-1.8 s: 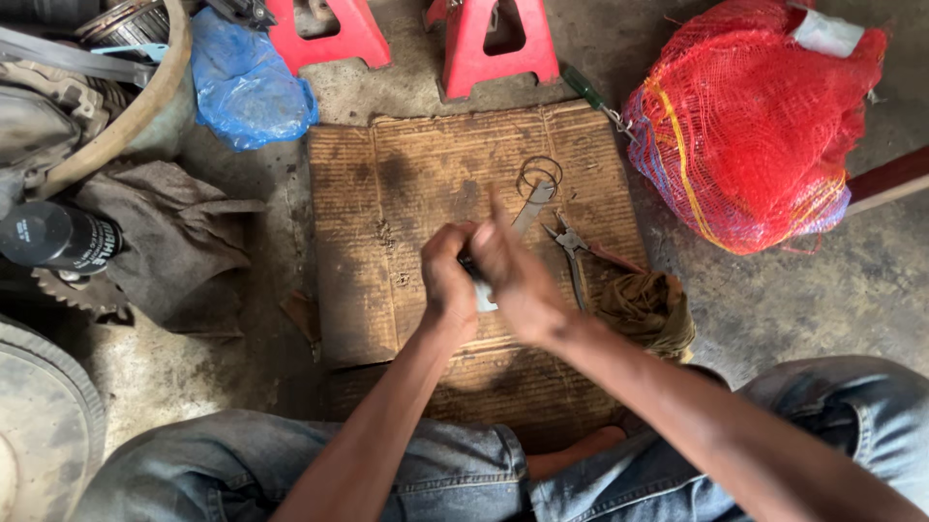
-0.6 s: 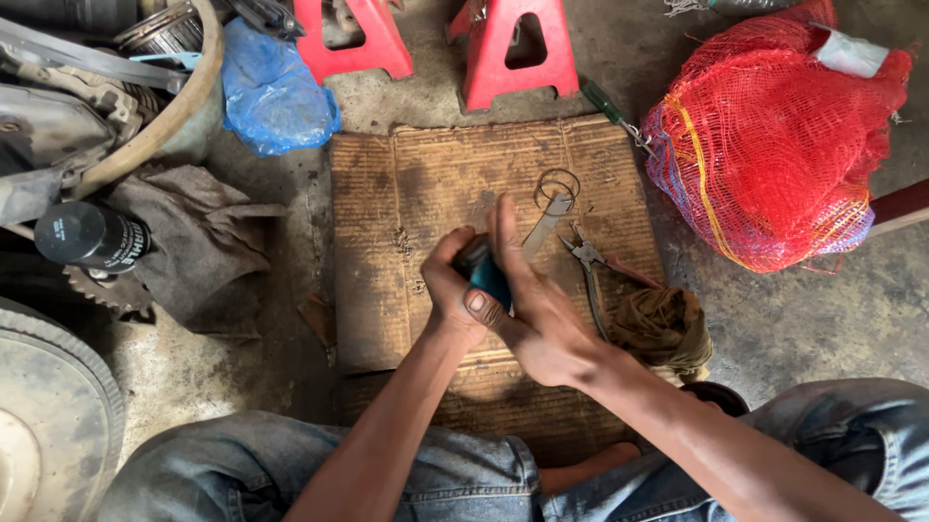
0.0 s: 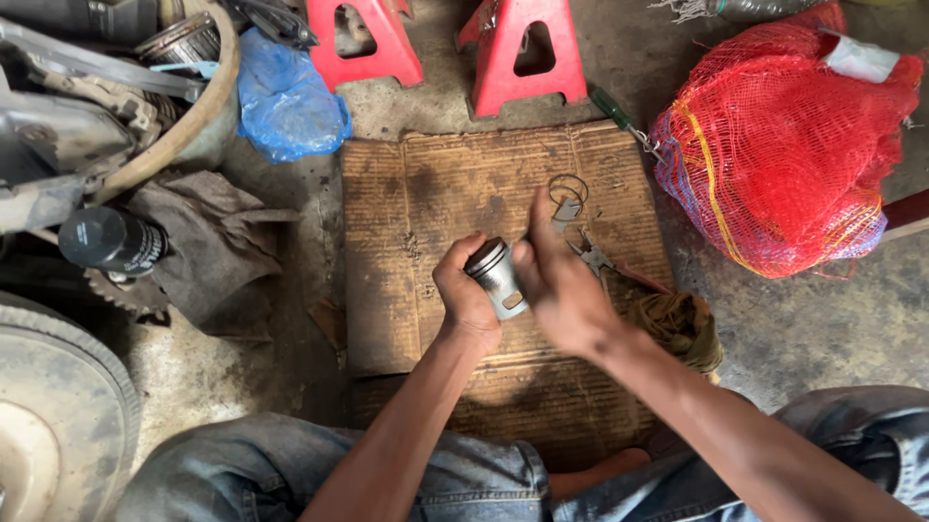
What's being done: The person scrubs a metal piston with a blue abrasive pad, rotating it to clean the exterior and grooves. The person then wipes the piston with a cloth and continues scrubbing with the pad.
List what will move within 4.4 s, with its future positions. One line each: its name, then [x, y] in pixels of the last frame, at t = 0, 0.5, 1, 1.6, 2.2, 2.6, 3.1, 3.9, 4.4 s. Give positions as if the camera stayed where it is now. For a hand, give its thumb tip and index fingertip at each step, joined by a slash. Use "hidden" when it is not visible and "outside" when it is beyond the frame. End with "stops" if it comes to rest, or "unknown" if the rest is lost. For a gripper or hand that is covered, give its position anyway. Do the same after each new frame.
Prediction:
metal piston: [496, 278] [495, 278] [479, 260] [475, 262] [482, 272] [484, 277] [489, 289] [491, 286] [484, 281]
blue abrasive pad: [499, 268] [507, 256] [488, 280] [488, 283] [544, 234] [545, 221] [498, 263] [476, 258] [490, 264]
left hand: [474, 236]/[486, 247] [472, 234]/[488, 247] [461, 230]/[477, 245] [449, 223]/[463, 239] [453, 219]/[489, 240] [450, 223]/[492, 245] [474, 243]/[493, 255] [472, 239]/[485, 252] [478, 234]/[497, 251]
right hand: [516, 242]/[553, 188] [504, 268]/[529, 202] [500, 306]/[523, 231] [526, 295]/[506, 223] [558, 251]/[566, 200] [540, 238]/[544, 203] [494, 276]/[509, 215] [509, 280]/[481, 247] [491, 302]/[483, 302]

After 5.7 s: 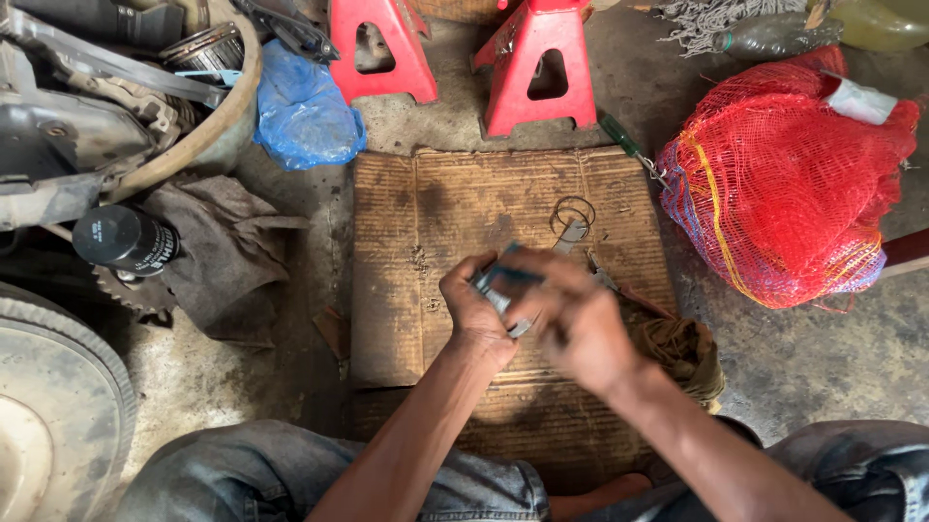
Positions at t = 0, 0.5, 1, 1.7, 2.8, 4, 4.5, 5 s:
blue abrasive pad: [511, 271] [513, 264] [531, 256] [507, 273] hidden [514, 266] [520, 261] [522, 255]
left hand: [486, 250]/[505, 264] [493, 249]/[502, 261] [492, 256]/[506, 264] [494, 253]/[509, 265] [496, 254]/[506, 265] [496, 259]/[510, 262] [499, 258]/[508, 270] [464, 241]/[494, 254]
right hand: [551, 314]/[512, 323] [549, 287]/[530, 296] [556, 286]/[530, 286] [553, 315]/[519, 322] [558, 288]/[529, 295] [547, 287]/[530, 293] [533, 293]/[516, 298] [537, 280]/[524, 270]

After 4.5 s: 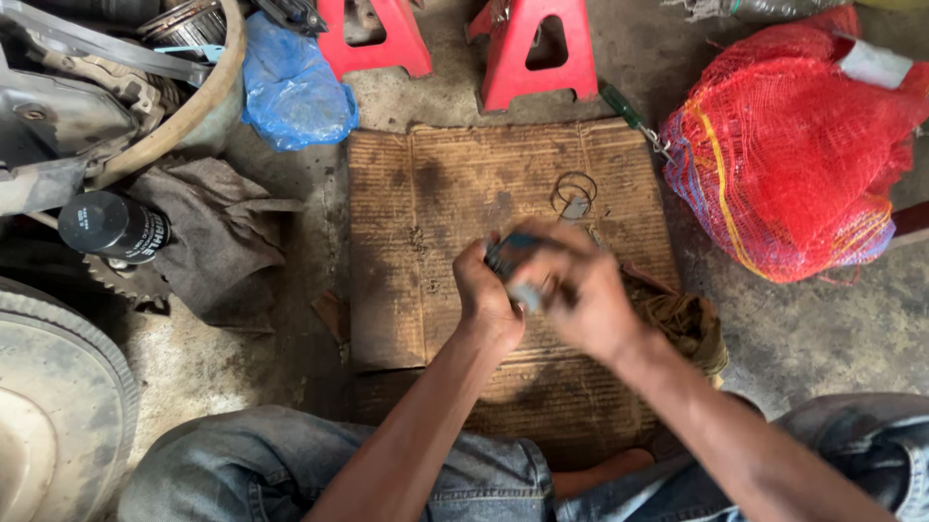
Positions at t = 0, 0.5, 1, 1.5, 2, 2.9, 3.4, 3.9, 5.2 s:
blue abrasive pad: [515, 244] [517, 238] [522, 234] [519, 233] [519, 234] [506, 247] [499, 259] [501, 256] [514, 232]
left hand: [494, 242]/[504, 253] [458, 224]/[490, 237] [463, 232]/[490, 241] [457, 225]/[488, 239] [455, 227]/[484, 244] [473, 241]/[478, 239] [486, 240]/[488, 246] [481, 234]/[481, 242] [488, 238]/[483, 247]
right hand: [529, 277]/[512, 281] [533, 263]/[520, 252] [536, 264]/[521, 252] [548, 262]/[530, 264] [535, 262]/[520, 256] [547, 288]/[492, 262] [547, 290]/[492, 277] [556, 295]/[505, 277] [558, 270]/[518, 270]

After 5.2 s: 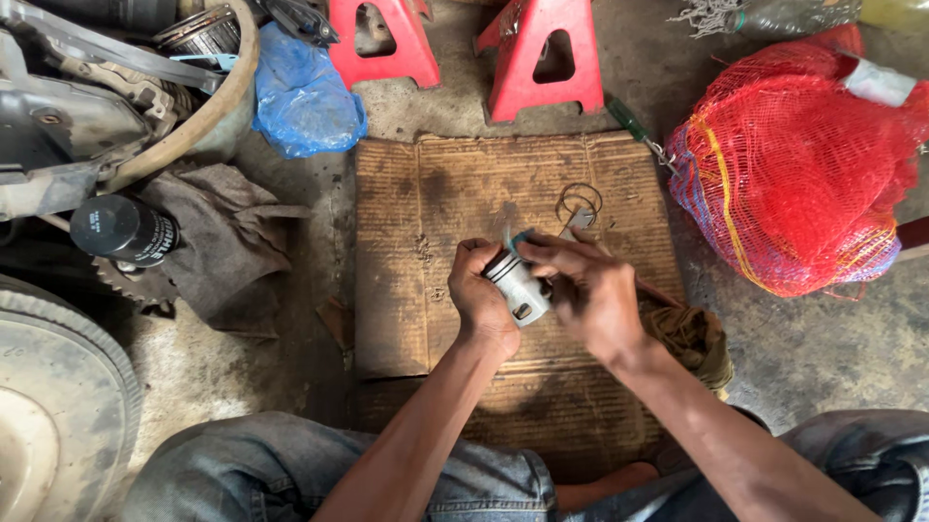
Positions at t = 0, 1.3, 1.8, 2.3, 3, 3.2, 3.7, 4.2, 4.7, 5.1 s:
blue abrasive pad: [520, 242] [521, 253] [520, 252] [521, 245] [524, 248] [571, 213] [517, 253] [533, 260] [531, 260] [537, 254]
left hand: [494, 248]/[488, 257] [499, 250]/[489, 254] [496, 249]/[491, 255] [496, 248]/[491, 255] [492, 248]/[490, 248] [490, 240]/[509, 248] [489, 242]/[501, 249] stops
right hand: [563, 281]/[524, 281] [574, 278]/[522, 266] [574, 284]/[526, 271] [576, 274]/[530, 264] [558, 284]/[524, 274] [620, 246]/[584, 216] [579, 287]/[521, 276] [583, 293]/[523, 285] [569, 299]/[523, 284] [584, 300]/[535, 299]

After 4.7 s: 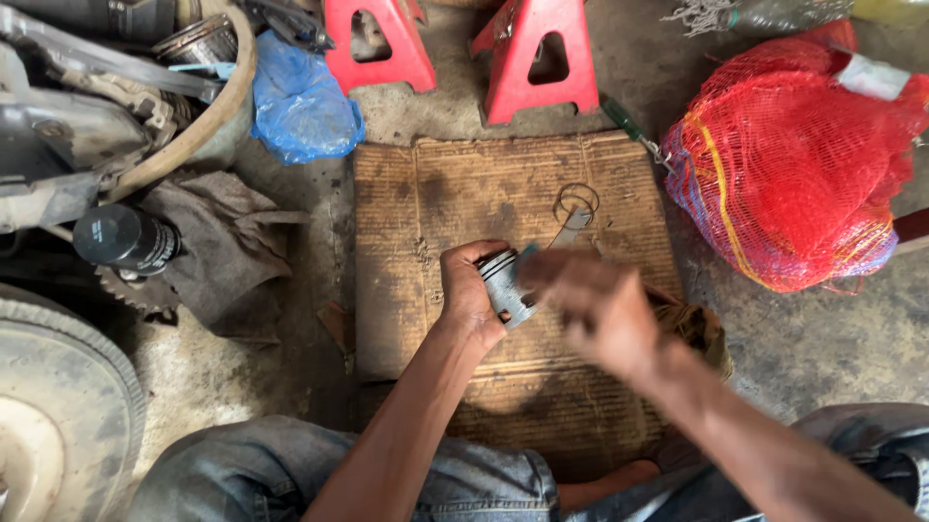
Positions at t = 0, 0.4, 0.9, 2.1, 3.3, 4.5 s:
metal piston: [508, 287] [509, 287] [512, 288] [518, 302] [526, 297] [513, 285]
left hand: [495, 242]/[502, 249] [493, 244]/[499, 255] [492, 246]/[501, 258] [508, 253]/[522, 266] [503, 260]/[510, 270] [490, 246]/[491, 256]
right hand: [565, 297]/[519, 282] [580, 297]/[531, 296] [576, 290]/[520, 285] [568, 297]/[540, 313] [574, 282]/[528, 284] [590, 291]/[541, 281]

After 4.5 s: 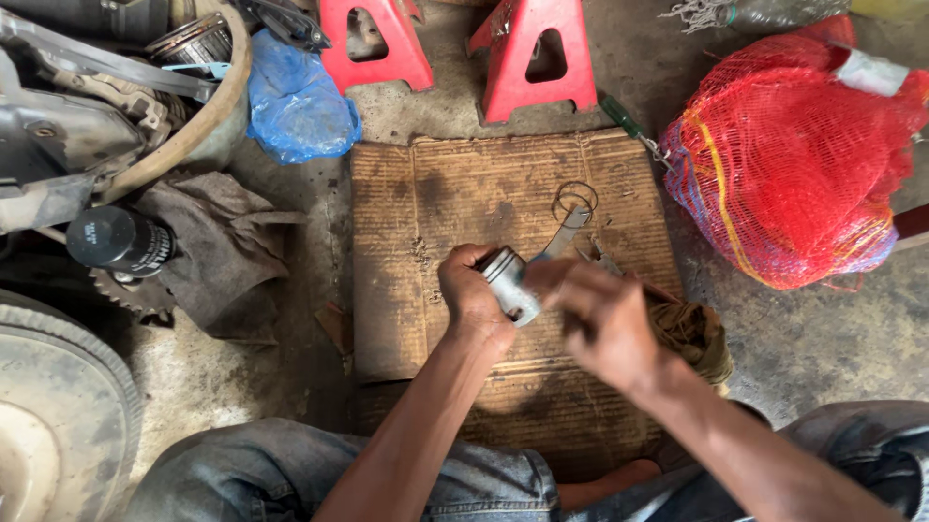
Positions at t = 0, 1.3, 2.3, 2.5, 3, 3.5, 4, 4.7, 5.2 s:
metal piston: [509, 286] [517, 286] [496, 287] [506, 291] [499, 284] [503, 296] [507, 312] [496, 306] [500, 303]
blue abrasive pad: [537, 265] [525, 253] [527, 282] [519, 266] [520, 268] [519, 259] [503, 294] [491, 323] [503, 319]
left hand: [485, 246]/[487, 256] [488, 248]/[500, 251] [488, 255]/[504, 262] [504, 248]/[517, 257] [486, 244]/[500, 252] [493, 253]/[503, 265] [509, 259]/[518, 276] [511, 263]/[517, 276] [516, 261]/[517, 275]
right hand: [586, 291]/[536, 281] [586, 276]/[543, 264] [564, 303]/[523, 312] [558, 304]/[512, 293] [561, 309]/[514, 291] [554, 305]/[511, 288] [564, 310]/[523, 312] [537, 307]/[512, 321] [535, 315]/[508, 334]

